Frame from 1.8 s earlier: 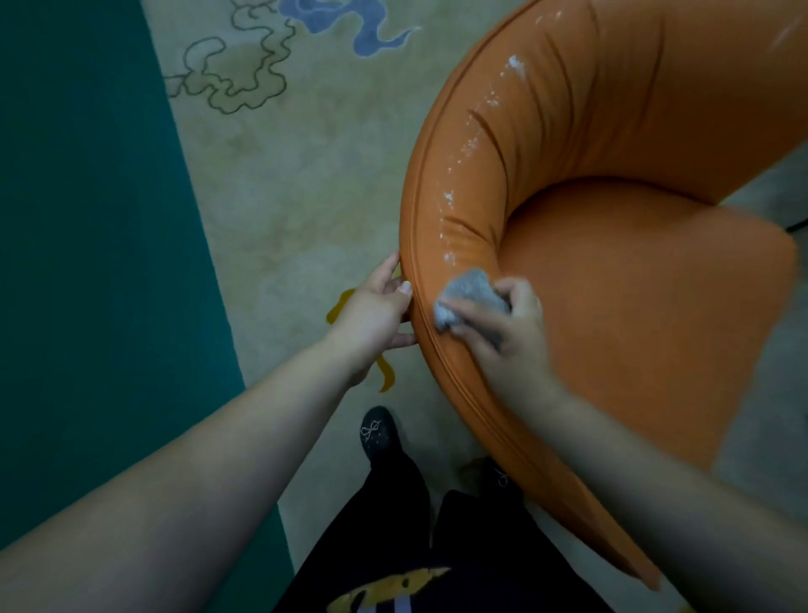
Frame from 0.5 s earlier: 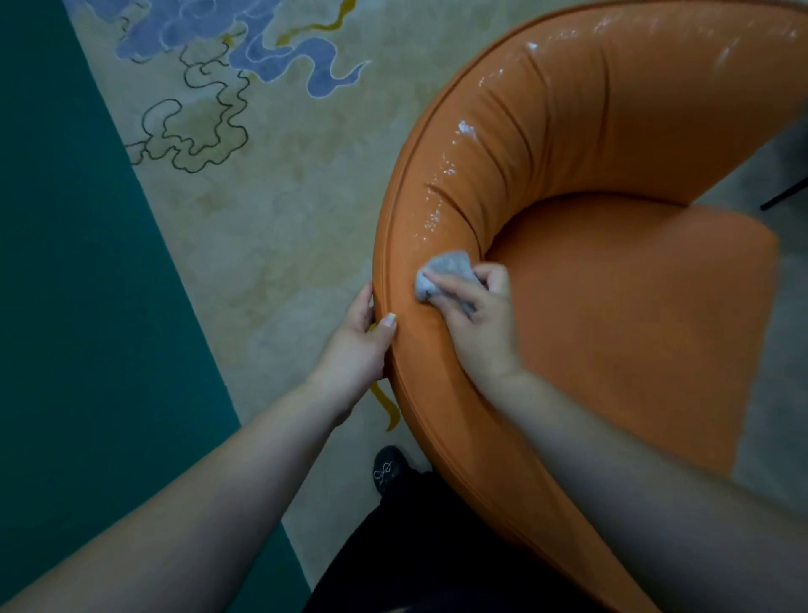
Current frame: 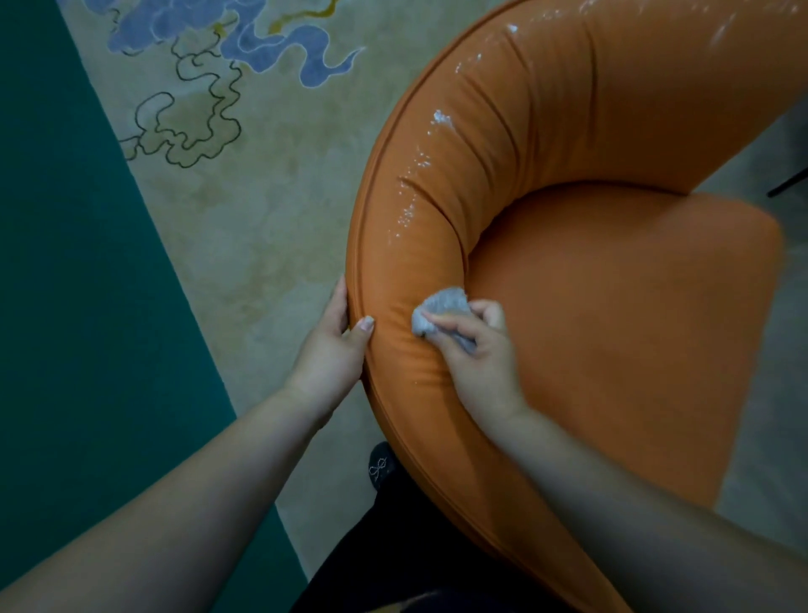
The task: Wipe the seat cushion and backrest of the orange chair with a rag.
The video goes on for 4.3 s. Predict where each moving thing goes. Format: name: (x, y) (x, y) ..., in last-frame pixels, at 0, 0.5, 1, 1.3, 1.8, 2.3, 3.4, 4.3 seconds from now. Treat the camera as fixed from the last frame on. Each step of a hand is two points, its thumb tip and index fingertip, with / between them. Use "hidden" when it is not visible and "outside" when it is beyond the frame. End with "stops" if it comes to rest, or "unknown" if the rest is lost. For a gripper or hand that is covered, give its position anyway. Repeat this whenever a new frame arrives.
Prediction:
small light gray rag: (442, 313) (445, 341) (443, 385) (426, 291) (415, 207) (422, 171) (435, 130) (453, 113)
left hand: (369, 314)/(350, 266) (366, 313)/(342, 267) (362, 313)/(344, 268) (357, 301)/(350, 262) (369, 137)/(377, 138) (367, 141)/(380, 129) (372, 143)/(381, 128) (384, 142)/(381, 123)
right hand: (424, 330)/(423, 314) (428, 357)/(426, 342) (426, 408)/(415, 386) (410, 311)/(407, 284) (403, 227)/(403, 189) (407, 190)/(405, 158) (418, 146)/(421, 111) (435, 130)/(444, 91)

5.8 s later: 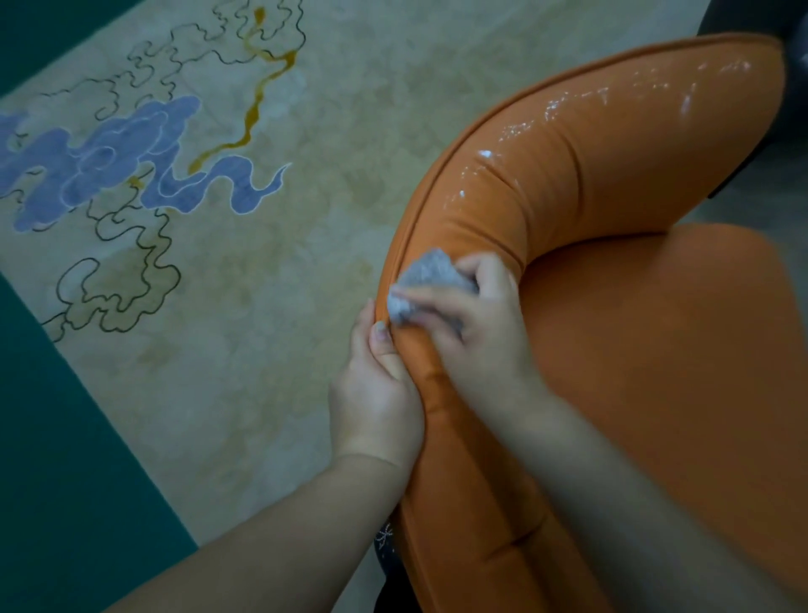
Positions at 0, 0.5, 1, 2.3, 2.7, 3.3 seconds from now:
small light gray rag: (428, 284) (426, 231) (457, 186) hidden hidden (525, 135)
right hand: (410, 306)/(397, 283) (412, 249)/(403, 227) (440, 200)/(433, 176) unknown

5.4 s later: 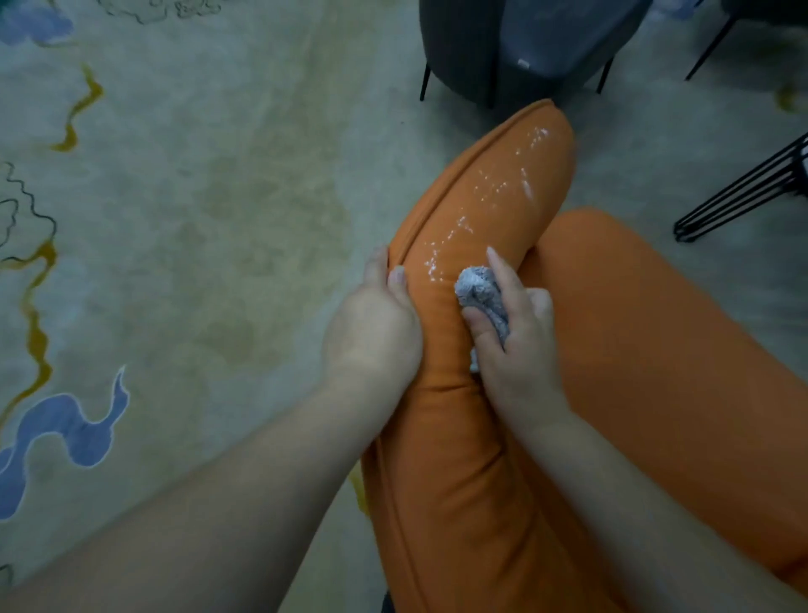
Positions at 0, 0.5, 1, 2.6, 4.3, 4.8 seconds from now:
small light gray rag: (480, 298) (470, 254) (459, 210) (461, 280) (549, 136) (538, 123)

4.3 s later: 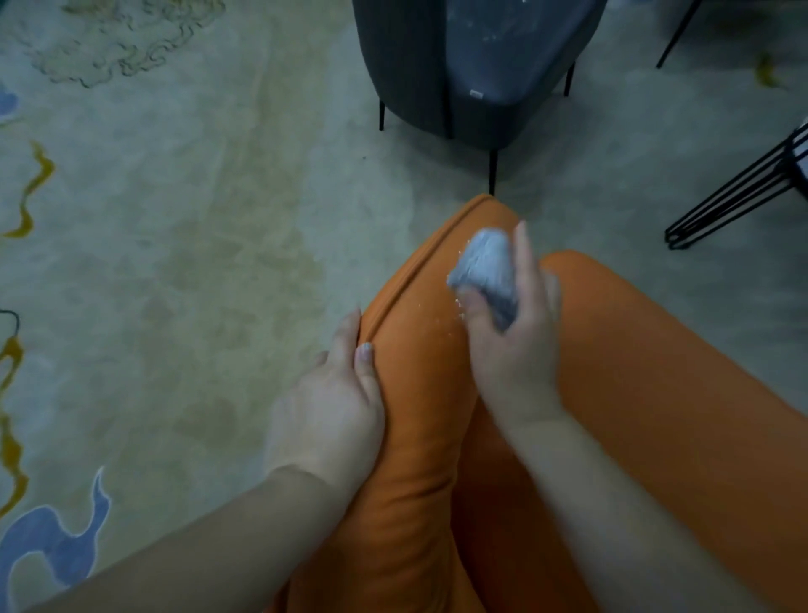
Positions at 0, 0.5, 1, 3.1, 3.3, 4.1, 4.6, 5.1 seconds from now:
small light gray rag: (486, 269) (474, 242) (512, 227) (439, 514) (504, 556) outside outside (238, 299)
right hand: (462, 287)/(517, 225) (464, 254)/(488, 213) (495, 240)/(528, 202) (434, 537)/(431, 469) (492, 572)/(499, 494) outside outside/(90, 554) (204, 301)/(251, 266)

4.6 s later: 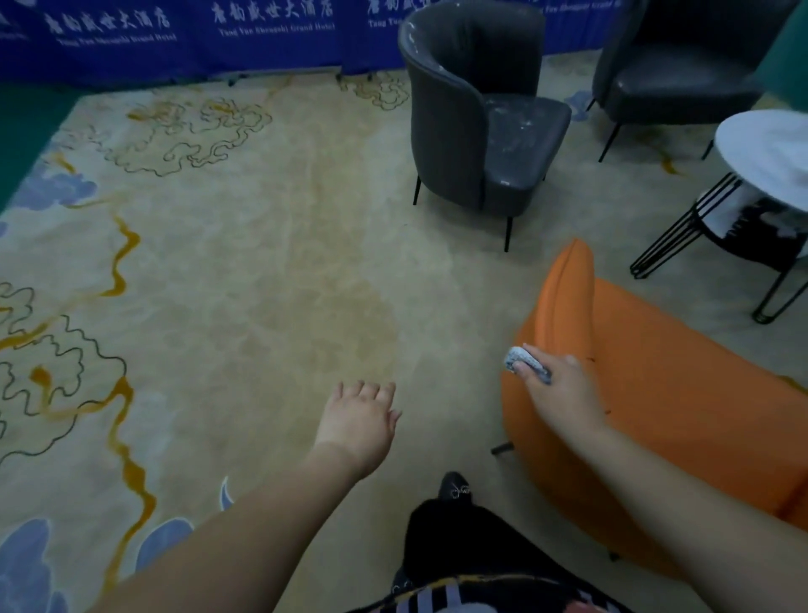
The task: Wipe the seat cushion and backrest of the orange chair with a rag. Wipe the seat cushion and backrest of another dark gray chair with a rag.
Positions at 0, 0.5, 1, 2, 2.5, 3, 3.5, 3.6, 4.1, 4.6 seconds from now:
small light gray rag: (526, 364) (512, 274) (498, 208) (587, 134) (612, 95) (646, 57) (611, 38) (603, 35) (547, 33) (505, 56)
left hand: (397, 406)/(390, 378) (403, 302)/(398, 290) (402, 217)/(404, 210) (510, 129)/(513, 124) (535, 97)/(538, 94) (570, 72)/(565, 71) (552, 63)/(542, 64) (545, 64)/(535, 65) (510, 70)/(496, 74) (507, 95)/(492, 102)
right hand: (517, 365)/(519, 347) (502, 275)/(508, 263) (489, 205)/(496, 201) (583, 130)/(588, 131) (606, 91)/(608, 96) (640, 56)/(639, 57) (608, 37)/(605, 37) (600, 34)/(596, 34) (545, 32)/(540, 33) (506, 56)/(496, 59)

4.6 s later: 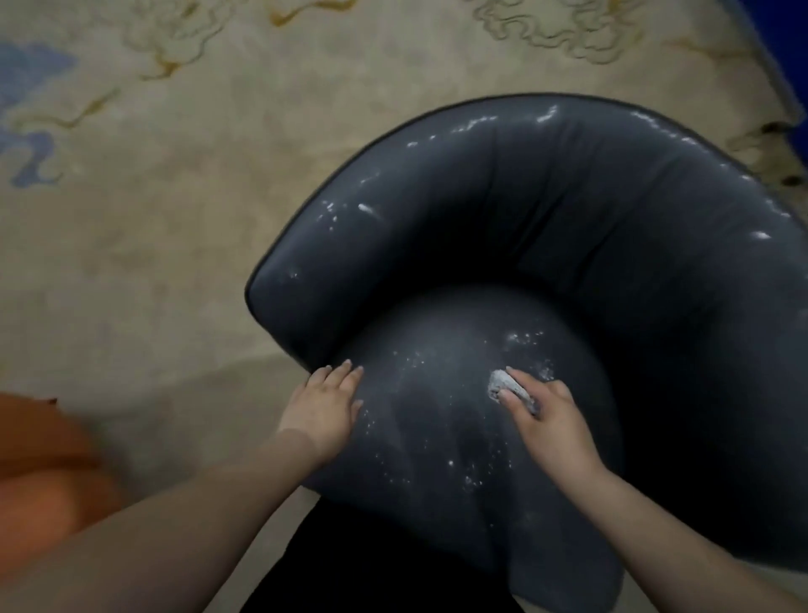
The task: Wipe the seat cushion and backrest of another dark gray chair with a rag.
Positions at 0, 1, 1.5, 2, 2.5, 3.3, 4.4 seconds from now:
small light gray rag: (510, 389) (395, 375) (392, 393) (390, 400) (390, 397) (395, 449) (418, 440)
left hand: (361, 394)/(360, 359) (354, 390)/(354, 360) (343, 409)/(342, 381) (339, 425)/(334, 395) (340, 434)/(333, 403) (346, 441)/(340, 409) (369, 435)/(367, 404)
right hand: (504, 391)/(506, 365) (398, 388)/(389, 364) (394, 404)/(382, 381) (394, 408)/(381, 388) (395, 405)/(382, 386) (398, 456)/(382, 440) (419, 449)/(407, 430)

